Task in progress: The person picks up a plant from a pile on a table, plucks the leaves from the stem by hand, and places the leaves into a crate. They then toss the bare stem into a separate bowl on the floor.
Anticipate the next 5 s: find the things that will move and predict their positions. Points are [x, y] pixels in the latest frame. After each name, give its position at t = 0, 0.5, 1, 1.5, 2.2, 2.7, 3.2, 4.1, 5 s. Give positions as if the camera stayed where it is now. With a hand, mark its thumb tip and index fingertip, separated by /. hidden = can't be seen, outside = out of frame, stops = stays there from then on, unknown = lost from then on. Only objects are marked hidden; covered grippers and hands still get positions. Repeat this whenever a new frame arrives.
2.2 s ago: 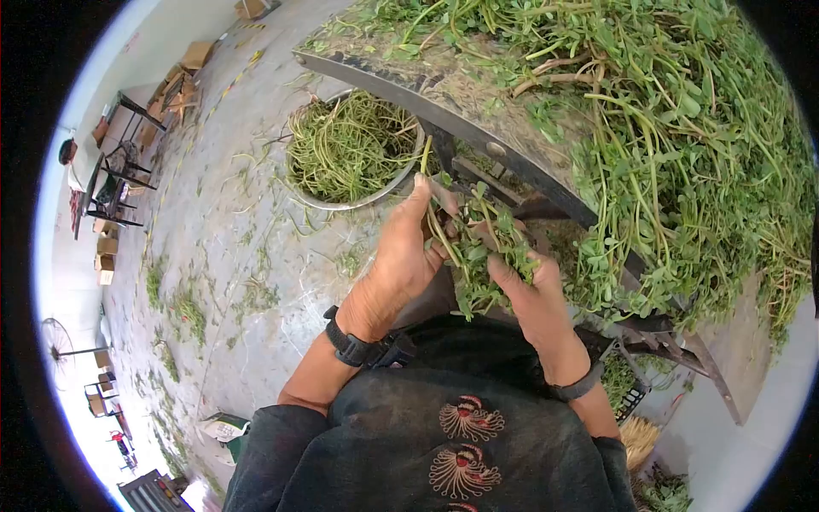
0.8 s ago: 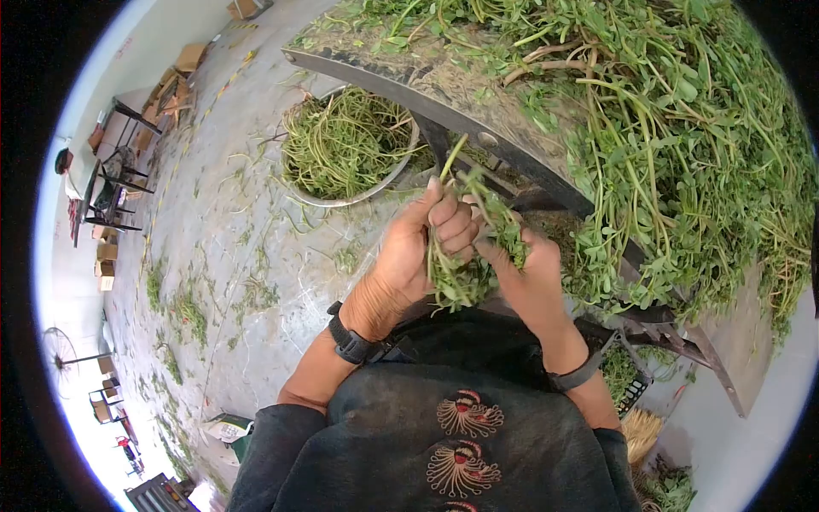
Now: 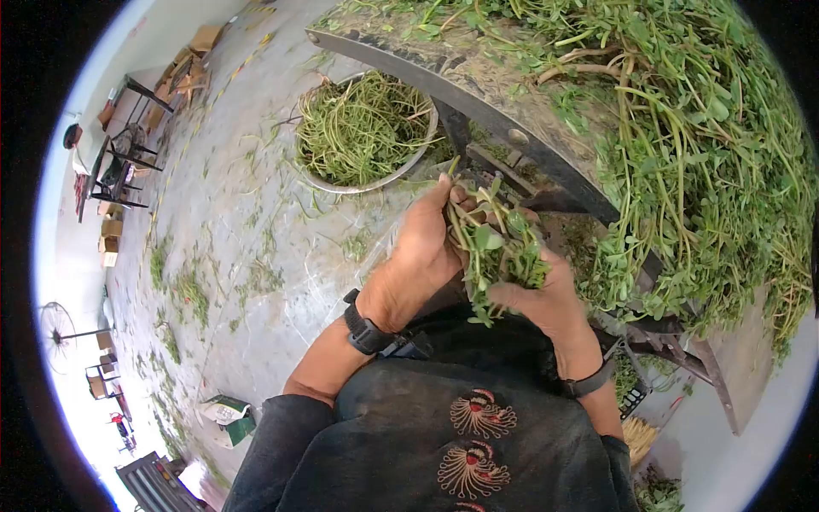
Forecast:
bunch of leafy purslane sprigs: [499, 253] [509, 243] [492, 276] [511, 289] [500, 278] [515, 252] [488, 277] [571, 309] [648, 396]
thin purslane stem: [448, 189] [451, 179] [458, 168] [396, 183] hidden hidden hidden hidden hidden
short forked purslane stem: hidden hidden hidden [488, 225] [466, 196] [481, 202] [454, 197] hidden hidden
left hand: [446, 173]/[458, 197] [455, 177]/[476, 206] [462, 169]/[481, 208] [406, 162]/[422, 188] [494, 216]/[488, 238] [490, 218]/[505, 217] [472, 210]/[485, 232] [352, 131]/[361, 135] [346, 175]/[356, 173]
right hand: [490, 284]/[497, 248] [492, 266]/[498, 242] [476, 300]/[477, 287] [501, 290]/[498, 286] [488, 285]/[487, 272] [514, 241]/[546, 192] [479, 272]/[482, 275] [566, 295]/[566, 285] [642, 386]/[639, 388]

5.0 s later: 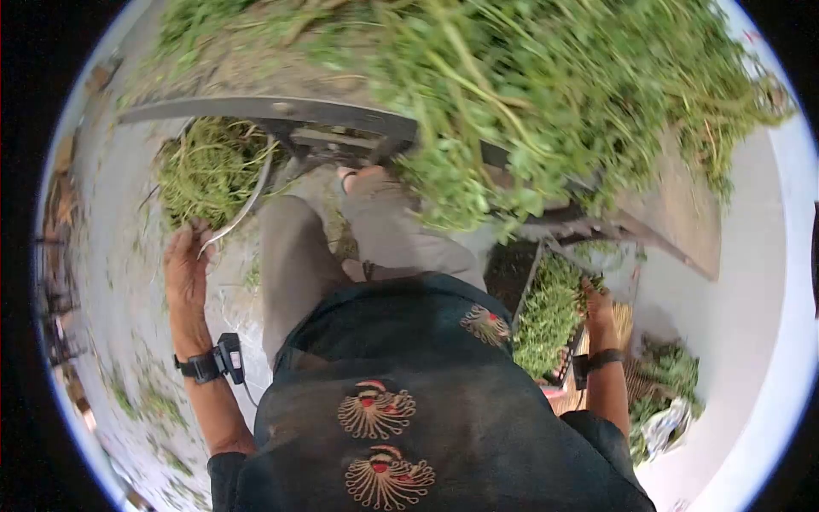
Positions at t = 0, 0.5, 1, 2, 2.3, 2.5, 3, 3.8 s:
bunch of leafy purslane sprigs: [594, 287] [589, 338] hidden hidden hidden hidden hidden hidden
left hand: [188, 228]/[196, 220] [228, 206]/[237, 201] [288, 192]/[296, 191] [389, 197]/[387, 196] [416, 179]/[411, 181] [395, 127]/[396, 131] outside [222, 128]/[240, 125]
right hand: [581, 281]/[581, 283] [585, 332]/[587, 334] [552, 333]/[577, 316] [523, 340]/[529, 320] [528, 314]/[534, 302] [546, 291]/[549, 284] [607, 239]/[601, 230] [448, 188]/[450, 150]

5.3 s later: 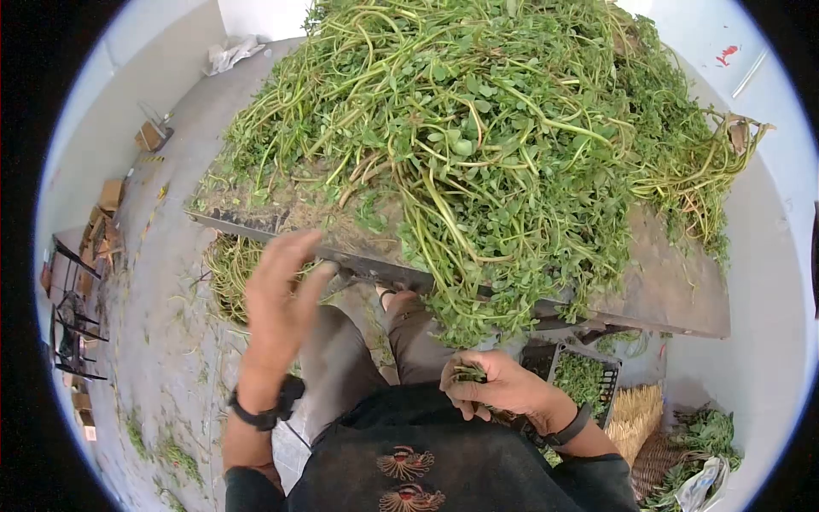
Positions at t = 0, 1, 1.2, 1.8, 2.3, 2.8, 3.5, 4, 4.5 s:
handful of purslane leaves: [468, 374] [539, 314] [551, 307] [496, 321] [585, 295] [595, 303] [583, 309] stops
tangled clump of purslane: hidden hidden hidden hidden hidden [508, 71] [477, 64] [480, 18] [507, 59]
left hand: [323, 273]/[315, 237] [414, 337]/[416, 318] [442, 368]/[440, 357] [444, 380]/[452, 366] [347, 123]/[344, 103] [529, 62]/[495, 25] [461, 78]/[451, 36] [480, 29]/[459, 22] [480, 86]/[473, 53]
right hand: [452, 388]/[447, 389] [519, 307]/[512, 309] [528, 298]/[523, 299] [469, 323]/[474, 302] [565, 282]/[563, 279] [579, 293]/[584, 289] [569, 300]/[574, 291] [568, 302]/[571, 298] [561, 306]/[566, 293]

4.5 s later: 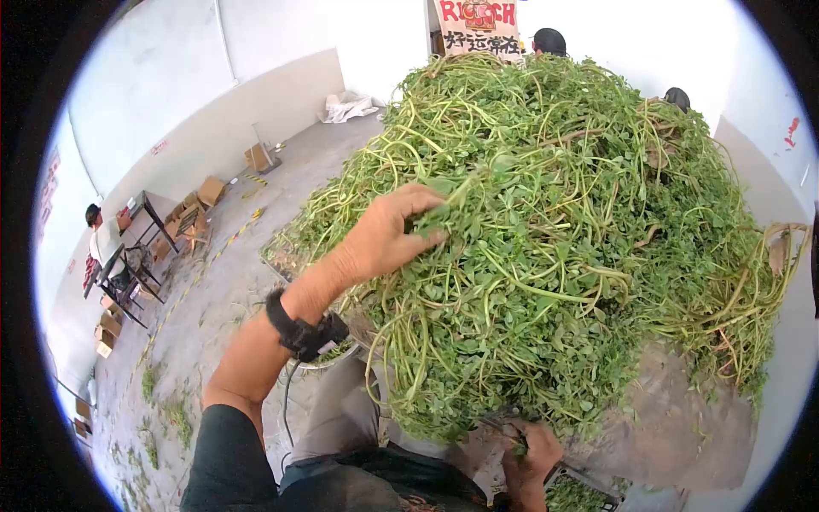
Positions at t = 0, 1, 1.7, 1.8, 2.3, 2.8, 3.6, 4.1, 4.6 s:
handful of purslane leaves: [520, 444] [506, 416] [517, 425] [517, 425] [524, 421] [545, 421] [555, 445] [563, 456] [521, 447]
left hand: [440, 233]/[444, 199] [417, 356]/[428, 324] [453, 373]/[462, 355] [452, 379]/[463, 364] [440, 399]/[457, 370] [460, 419]/[477, 377] [469, 454]/[483, 431] [480, 450]/[484, 441] [489, 440]/[493, 439]
right hand: [506, 435]/[514, 426] [534, 393]/[517, 400] [574, 407]/[538, 413] [573, 407]/[537, 409] [546, 400]/[558, 390] [572, 409]/[567, 385] [600, 416]/[588, 419] [611, 432]/[600, 423] [563, 436]/[550, 419]

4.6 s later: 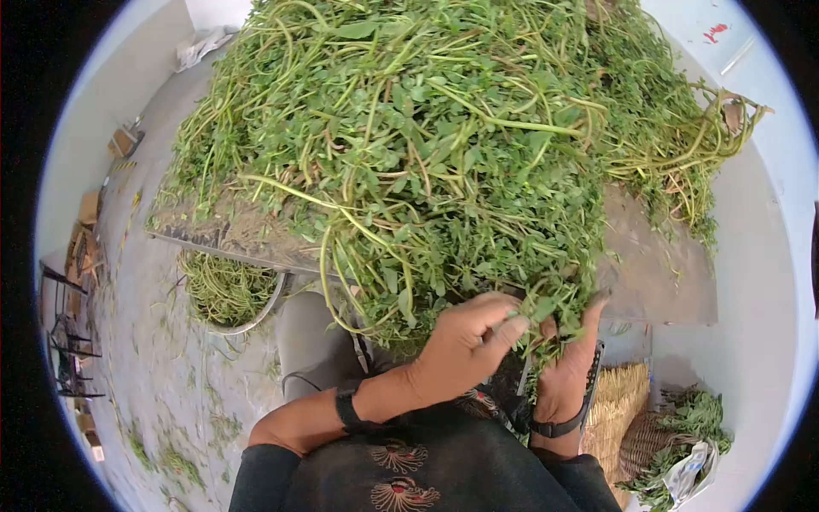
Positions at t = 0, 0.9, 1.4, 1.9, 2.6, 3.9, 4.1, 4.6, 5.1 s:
handful of purslane leaves: [554, 320] [567, 339] [539, 340] [509, 348] [495, 358] [467, 373] [446, 361] [413, 364] [420, 365]
long thick purslane stem: [320, 204] [320, 204] [320, 204] [320, 204] [292, 213] [302, 228] [310, 229] [298, 232] [306, 226]
left hand: [524, 325]/[521, 322] [442, 296]/[461, 270] [481, 317]/[481, 307] [473, 352]/[480, 324] [290, 225]/[304, 241] [304, 263]/[327, 279] [315, 261]/[338, 277] [310, 271]/[338, 286] [297, 324]/[325, 339]
right hand: [598, 292]/[571, 278] [584, 308]/[582, 291] [528, 334]/[539, 288] [504, 327]/[520, 291] [498, 335]/[502, 321] [426, 383]/[427, 377] [414, 365]/[404, 348] [379, 377]/[377, 351] [389, 376]/[389, 358]

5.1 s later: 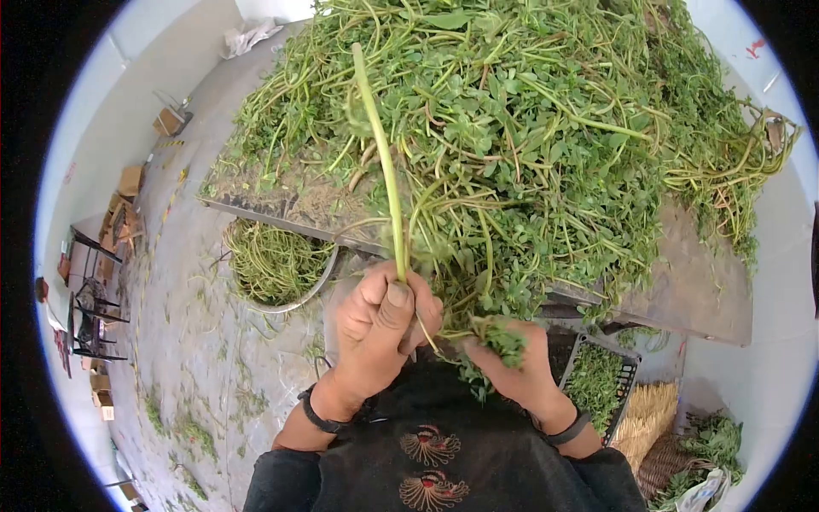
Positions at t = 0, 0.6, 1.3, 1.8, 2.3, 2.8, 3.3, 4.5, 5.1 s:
handful of purslane leaves: [494, 346] [577, 403] [540, 315] [488, 345] [537, 355] [637, 395] hidden hidden hidden
long thick purslane stem: [393, 198] [327, 204] [483, 257] [484, 311] [387, 259] [207, 223] hidden hidden hidden
left hand: [397, 285]/[417, 306] [331, 279]/[359, 293] [455, 334]/[451, 362] [478, 343]/[470, 324] [439, 337]/[443, 331] [245, 238]/[263, 237] [209, 220]/[185, 210] [507, 44]/[498, 23] [497, 60]/[480, 12]
right hand: [462, 355]/[463, 338] [593, 417]/[575, 407] [490, 331]/[504, 282] [461, 365]/[461, 334] [522, 377]/[518, 358] [632, 391]/[633, 388] [608, 379]/[610, 376] [592, 335]/[595, 352] [586, 332]/[582, 337]

